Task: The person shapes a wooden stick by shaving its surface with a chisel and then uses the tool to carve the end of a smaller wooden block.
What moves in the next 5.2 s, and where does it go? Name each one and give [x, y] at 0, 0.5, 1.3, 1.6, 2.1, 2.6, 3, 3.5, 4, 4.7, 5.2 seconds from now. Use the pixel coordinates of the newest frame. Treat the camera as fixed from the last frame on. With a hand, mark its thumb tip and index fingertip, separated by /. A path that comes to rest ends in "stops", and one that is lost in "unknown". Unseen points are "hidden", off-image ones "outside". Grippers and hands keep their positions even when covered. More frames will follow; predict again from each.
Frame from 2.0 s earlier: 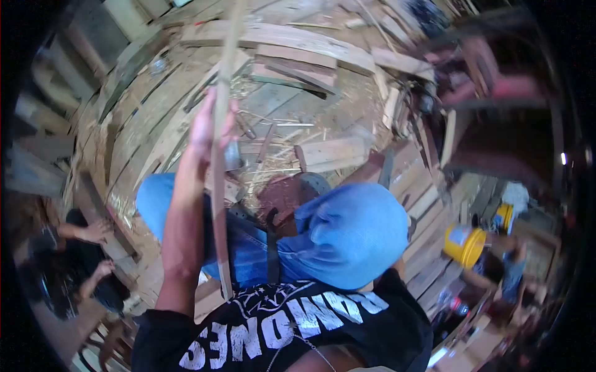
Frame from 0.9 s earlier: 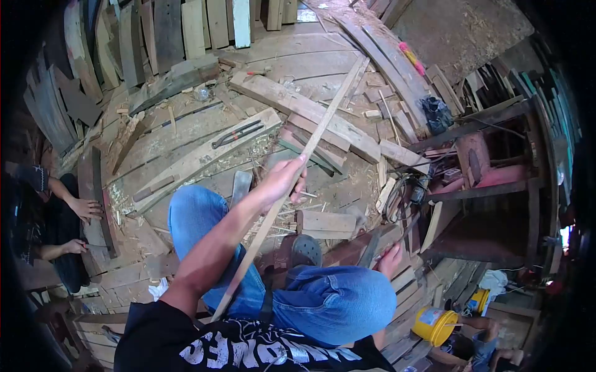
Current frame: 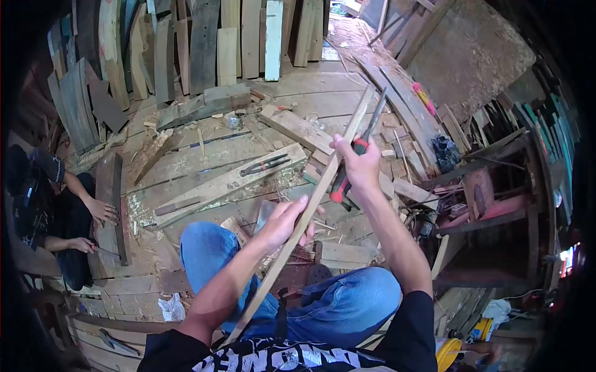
long thin wooden stick: [309, 212] [261, 214] [256, 224] [259, 224] [257, 224] [259, 227] [257, 228] [259, 231] [260, 233] stops
chisel with red and black handle: [360, 146] [287, 210] [267, 224] [270, 226] [269, 224] [271, 227] [272, 220] [274, 221] [276, 225] [279, 221] [286, 214]
left hand: [304, 194]/[321, 213] [268, 166]/[280, 171] [264, 167]/[273, 162] [269, 167]/[278, 162] [267, 167]/[280, 171] [270, 170]/[282, 178] [269, 171]/[281, 182] [272, 175]/[285, 183] [272, 178]/[285, 186] [278, 179]/[289, 188] [276, 178]/[289, 179]
right hand: [338, 136]/[346, 140] [283, 197]/[299, 173] [263, 217]/[273, 195] [266, 221]/[277, 200] [263, 218]/[275, 195] [268, 219]/[279, 197] [266, 214]/[279, 194] [268, 212]/[282, 193] [269, 218]/[285, 199] [275, 209]/[289, 191] [280, 205]/[294, 188]

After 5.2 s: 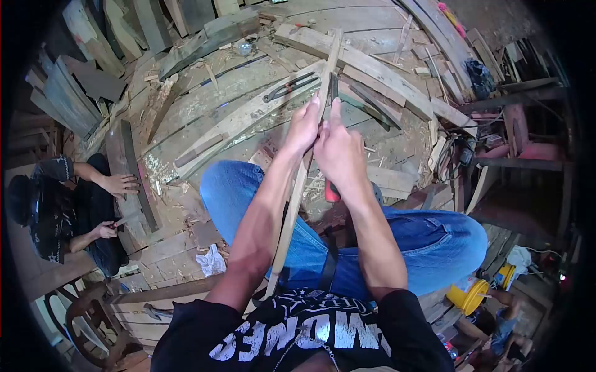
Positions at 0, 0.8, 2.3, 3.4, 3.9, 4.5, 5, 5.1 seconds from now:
long thin wooden stick: [305, 164] [306, 165] [308, 165] [311, 158] [314, 151] [311, 161] [314, 167] [313, 167]
chisel with red and black handle: [333, 138] [335, 131] [346, 98] [354, 103] [347, 101] [340, 137] [348, 134] [346, 133]
left hand: [314, 96]/[328, 96] [317, 104]/[332, 104] [315, 105]/[327, 121] [323, 89]/[336, 122] [320, 78]/[339, 102] [331, 86]/[328, 75] [334, 94]/[331, 83] [333, 93]/[330, 81]
right hand: [326, 127]/[339, 106] [327, 114]/[339, 97] [334, 85]/[345, 73] [348, 79]/[347, 91] [328, 87]/[325, 100] [332, 127]/[346, 96] [339, 121]/[352, 96] [339, 125]/[352, 98]

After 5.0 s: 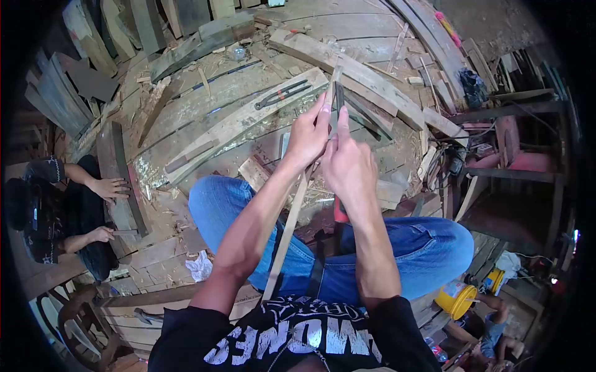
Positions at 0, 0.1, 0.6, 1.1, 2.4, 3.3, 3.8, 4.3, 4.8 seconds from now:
chisel with red and black handle: [340, 152] [338, 151] [338, 148] [341, 154] [339, 156] [344, 161] [339, 157] [346, 154] [350, 162]
left hand: [327, 109]/[324, 96] [326, 108]/[324, 95] [327, 113]/[326, 103] [330, 114]/[327, 102] [326, 116]/[324, 104] [327, 116]/[328, 104] [326, 114]/[326, 102] [327, 119]/[329, 110] [337, 121]/[339, 127]
right hand: [332, 139]/[346, 113] [332, 142]/[346, 115] [333, 133]/[344, 111] [335, 139]/[347, 117] [333, 144]/[346, 121] [338, 149]/[348, 124] [332, 144]/[343, 121] [341, 141]/[352, 115] [342, 150]/[353, 126]

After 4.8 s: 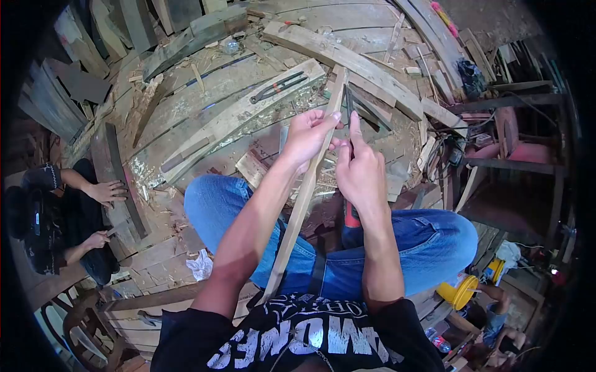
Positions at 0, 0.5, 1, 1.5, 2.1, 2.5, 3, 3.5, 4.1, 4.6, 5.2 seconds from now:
long thin wooden stick: [309, 181] [308, 182] [303, 183] [301, 184] [305, 188] stops
chisel with red and black handle: [352, 156] [348, 156] [334, 157] [333, 154] [342, 146] [340, 153] [339, 146] [344, 144] [350, 160] [342, 157] [366, 146]
left hand: [338, 114]/[340, 119] [335, 112]/[334, 117] [324, 108]/[327, 122] [322, 107]/[328, 124] [326, 113]/[332, 131] [321, 113]/[327, 132] [321, 112]/[328, 133] [325, 115]/[329, 134] [324, 107]/[332, 134] stops
right hand: [344, 144]/[355, 118] [340, 145]/[352, 118] [331, 148]/[343, 121] [331, 144]/[341, 120] [338, 134]/[349, 113] [335, 138]/[345, 115] [335, 131]/[343, 110] [337, 128]/[349, 108] [345, 147]/[354, 124] [336, 145]/[346, 122] [361, 131]/[370, 111]

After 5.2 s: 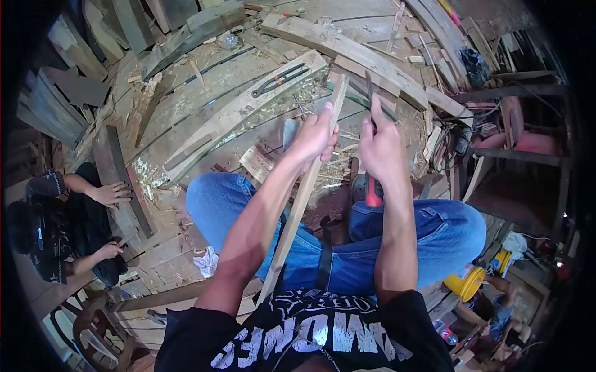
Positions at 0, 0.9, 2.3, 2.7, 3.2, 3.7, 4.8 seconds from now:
chisel with red and black handle: [372, 138] [350, 145] [357, 162] [365, 136] [363, 160] [360, 156] [348, 161]
left hand: [329, 101]/[335, 130] [327, 103]/[329, 136] [337, 108]/[337, 142] [339, 116]/[339, 150] [338, 108]/[338, 140] [339, 112]/[338, 140] [329, 94]/[332, 110]
right hand: [367, 123]/[375, 102] [344, 131]/[349, 106] [353, 149]/[358, 124] [363, 119]/[369, 101] [358, 149]/[363, 125] [357, 142]/[359, 115] [340, 151]/[349, 127]

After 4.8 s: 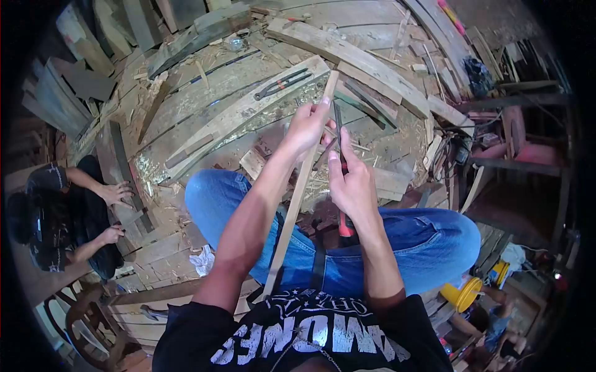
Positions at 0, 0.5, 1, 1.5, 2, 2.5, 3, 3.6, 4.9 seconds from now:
chisel with red and black handle: [343, 166] [339, 170] [335, 176] [326, 165] [330, 167] [332, 164] [331, 157] [332, 159] [345, 153]
left hand: [327, 99]/[330, 115] [321, 105]/[329, 136] [320, 107]/[326, 137] [316, 102]/[324, 131] [321, 104]/[325, 131] [318, 108]/[324, 132] [320, 104]/[329, 128] [319, 105]/[332, 125] [323, 106]/[331, 131]
right hand: [335, 155]/[345, 132] [335, 158]/[342, 135] [329, 167]/[340, 138] [323, 155]/[333, 129] [325, 155]/[338, 132] [328, 152]/[340, 128] [327, 146]/[338, 122] [323, 148]/[337, 125] [342, 142]/[351, 121]

